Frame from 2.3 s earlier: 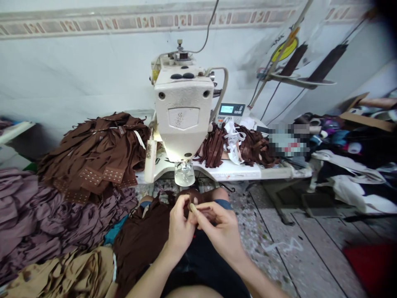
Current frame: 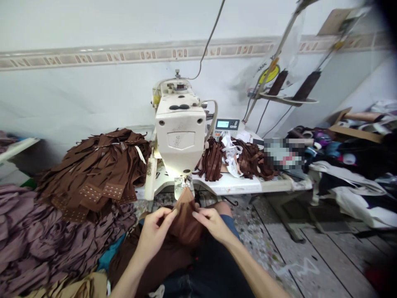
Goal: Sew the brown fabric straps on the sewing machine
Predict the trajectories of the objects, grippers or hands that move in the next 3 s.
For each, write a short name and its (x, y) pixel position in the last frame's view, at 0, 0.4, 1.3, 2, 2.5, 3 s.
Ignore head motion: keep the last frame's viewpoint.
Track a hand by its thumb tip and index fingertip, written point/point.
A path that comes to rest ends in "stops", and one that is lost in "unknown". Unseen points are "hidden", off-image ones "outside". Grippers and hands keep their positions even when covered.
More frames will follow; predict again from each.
brown fabric garment piece: (185, 221) (192, 225) hidden (196, 213) (187, 215) (187, 215)
narrow brown strap: hidden hidden hidden (266, 135) (221, 222) (216, 239)
right hand: (195, 213)/(206, 223) (211, 229)/(220, 231) (239, 189)/(239, 197) (265, 132)/(266, 139) (219, 237)/(218, 222) (218, 220)/(223, 223)

